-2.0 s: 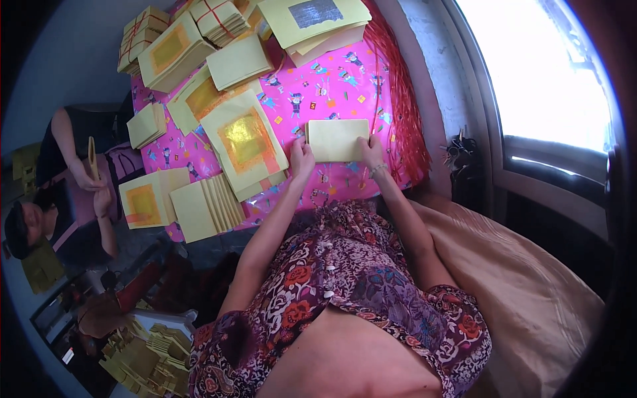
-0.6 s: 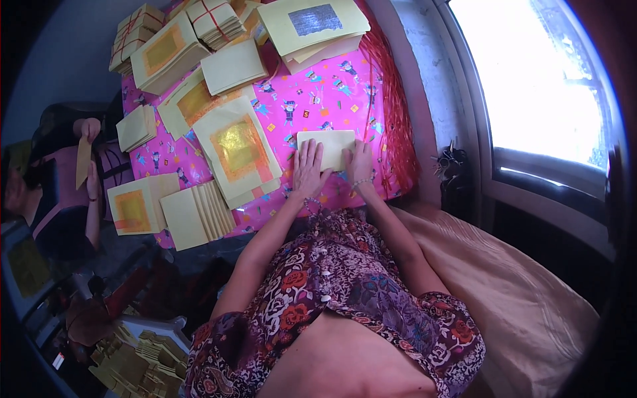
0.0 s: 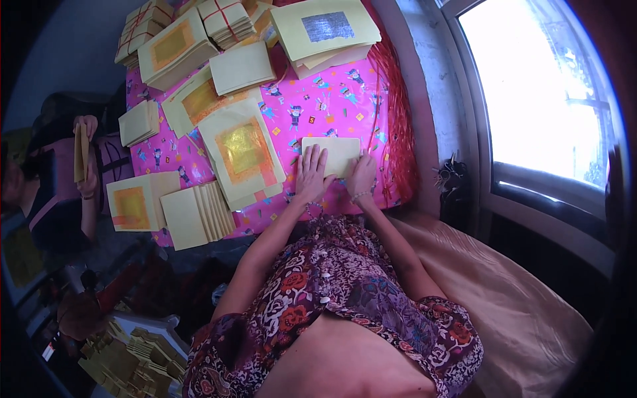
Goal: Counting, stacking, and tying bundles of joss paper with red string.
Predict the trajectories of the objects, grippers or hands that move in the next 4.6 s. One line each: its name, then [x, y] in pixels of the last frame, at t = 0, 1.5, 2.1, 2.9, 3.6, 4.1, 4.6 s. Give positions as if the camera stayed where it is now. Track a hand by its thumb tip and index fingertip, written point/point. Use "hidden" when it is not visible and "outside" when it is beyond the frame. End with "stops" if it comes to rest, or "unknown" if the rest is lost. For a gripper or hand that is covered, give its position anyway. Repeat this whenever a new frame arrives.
thick stack of folded yellow joss paper: [196, 215] [196, 215] [196, 215] [196, 215] [196, 215] [196, 215] [215, 208]
left hand: [334, 174]/[324, 148] [303, 177]/[291, 157] [229, 178]/[215, 169] [262, 190]/[252, 171] [260, 187]/[250, 175] [207, 217]/[191, 217] [211, 226]/[220, 221]
right hand: [354, 161]/[365, 151] [319, 145]/[322, 133] [282, 149]/[285, 134] [288, 179]/[280, 158] [276, 89]/[282, 76] [239, 158]/[236, 145] [207, 202]/[212, 179]

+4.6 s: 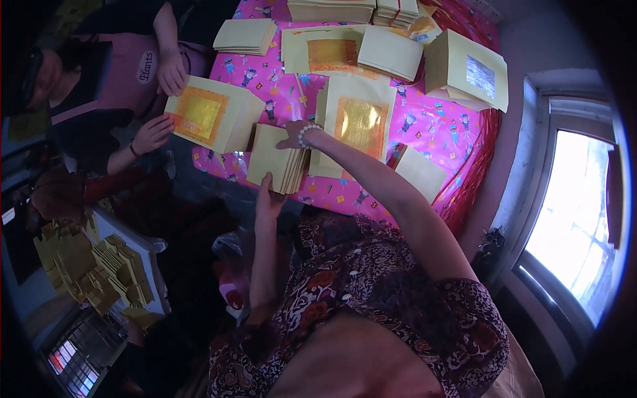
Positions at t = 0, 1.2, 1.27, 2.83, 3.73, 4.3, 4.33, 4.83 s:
thin stack of folded yellow joss paper: [422, 174] [422, 174] [422, 174] [394, 203] stops
thick stack of folded yellow joss paper: [277, 159] [267, 207] [264, 210] [425, 141] [405, 148] stops
left hand: [265, 174]/[272, 174] [258, 220]/[271, 212] [252, 226]/[262, 217] [398, 210]/[401, 183] [402, 155]/[371, 137] [399, 149]/[372, 135] [399, 148]/[372, 134] [401, 137]/[383, 113]
right hand: [276, 149]/[288, 130] [274, 206]/[284, 172] [274, 213]/[284, 176] [434, 153]/[424, 153] [421, 148]/[427, 146] [405, 148]/[408, 148] stops

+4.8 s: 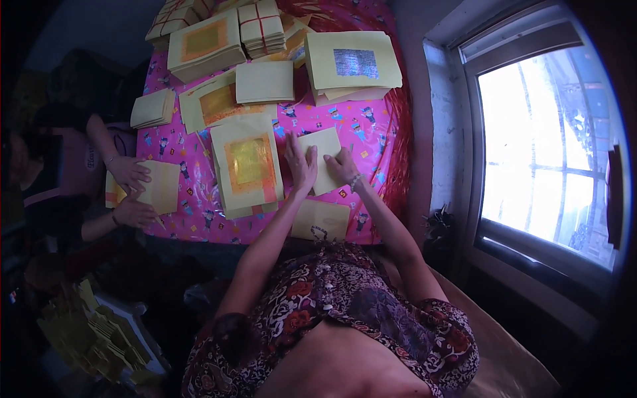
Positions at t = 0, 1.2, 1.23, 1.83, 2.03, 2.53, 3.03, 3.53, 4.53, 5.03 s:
thick stack of folded yellow joss paper: [265, 83] [265, 83] [265, 83] [265, 83] [265, 83] [265, 83] [265, 84] [264, 83] [246, 75] [283, 133]
left hand: [315, 148]/[288, 133] [308, 141]/[308, 134] [309, 141]/[308, 134] [317, 136]/[314, 122] [320, 134]/[314, 116] [261, 96]/[251, 82] [253, 87]/[245, 86] [255, 87]/[254, 87] [232, 81]/[227, 71] [253, 102]/[265, 107]
right hand: [324, 157]/[334, 154] [323, 167]/[315, 168] [324, 167]/[315, 168] [337, 161]/[325, 166] [340, 163]/[328, 175] [326, 123]/[330, 109] [278, 98]/[279, 83] [280, 99]/[278, 83] [271, 82]/[280, 41] [309, 140]/[301, 117]

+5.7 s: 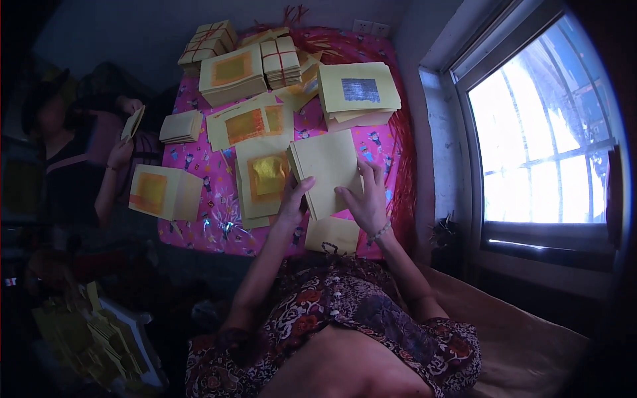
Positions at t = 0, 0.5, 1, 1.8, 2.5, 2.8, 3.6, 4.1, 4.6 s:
thick stack of folded yellow joss paper: [326, 173] [340, 183] [340, 188] [342, 188] [339, 184] [332, 171] [349, 184] [351, 198] [351, 192]
left hand: [311, 179]/[309, 162] [316, 184]/[320, 172] [319, 178]/[332, 182] [314, 174]/[331, 179] [324, 178]/[336, 180] [313, 170]/[323, 165] [348, 208]/[327, 175] [344, 223]/[331, 186] [351, 205]/[330, 172]
right hand: [340, 192]/[360, 159] [352, 195]/[355, 177] [386, 163]/[389, 153] [356, 189]/[359, 179] [361, 182]/[356, 168] [368, 162]/[370, 159] [357, 201]/[372, 177] [346, 223]/[386, 187] [356, 226]/[384, 179]

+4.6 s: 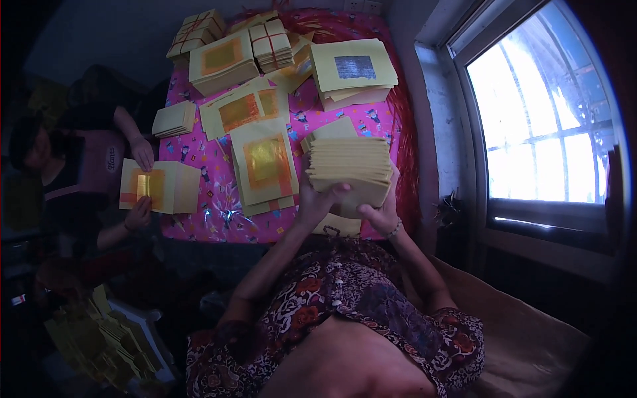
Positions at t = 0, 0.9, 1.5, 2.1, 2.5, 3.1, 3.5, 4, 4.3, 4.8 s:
thick stack of folded yellow joss paper: [349, 172] [360, 144] [347, 156] [339, 156] [332, 157] [330, 156] [329, 159] [328, 160] [327, 157] [325, 155]
left hand: [349, 186]/[326, 153] [327, 164]/[301, 151] [321, 170]/[308, 155] [331, 158]/[310, 155] [326, 155]/[330, 156] [323, 155]/[314, 148] [322, 145]/[318, 145] [322, 145]/[323, 146] [321, 144]/[324, 148] [319, 151]/[327, 155]
right hand: [356, 208]/[383, 158] [370, 128]/[365, 133] [349, 140]/[347, 144] [343, 141]/[339, 151] [337, 143]/[330, 155] [336, 141]/[331, 142] [330, 143]/[331, 133] [333, 131]/[323, 143] [350, 133]/[330, 142] [350, 136]/[329, 146]

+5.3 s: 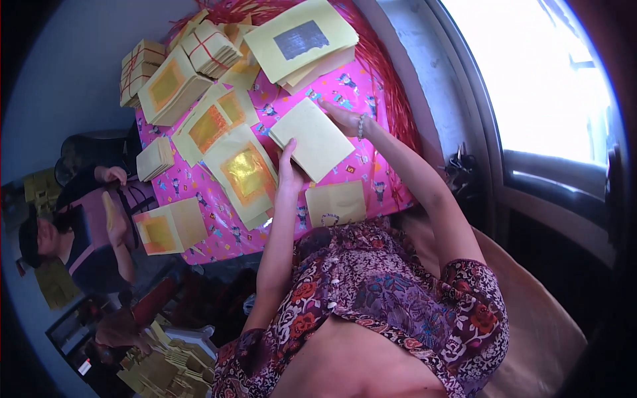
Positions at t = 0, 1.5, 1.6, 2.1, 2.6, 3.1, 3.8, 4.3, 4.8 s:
thick stack of folded yellow joss paper: [312, 139] [318, 145] [318, 146] [316, 142] [311, 139] [308, 138] [324, 132] stops
left hand: [291, 141]/[295, 136] [275, 125]/[290, 125] [275, 125]/[289, 125] [275, 124]/[275, 125] [275, 103]/[275, 97] [294, 108]/[303, 117] [290, 121]/[304, 125] stops
right hand: [317, 102]/[305, 121] [302, 95]/[299, 121] [302, 95]/[298, 120] [332, 89]/[325, 109] [360, 153]/[342, 163] [349, 142]/[325, 141] [358, 124]/[335, 131] [359, 133]/[339, 134] [363, 132]/[339, 133]

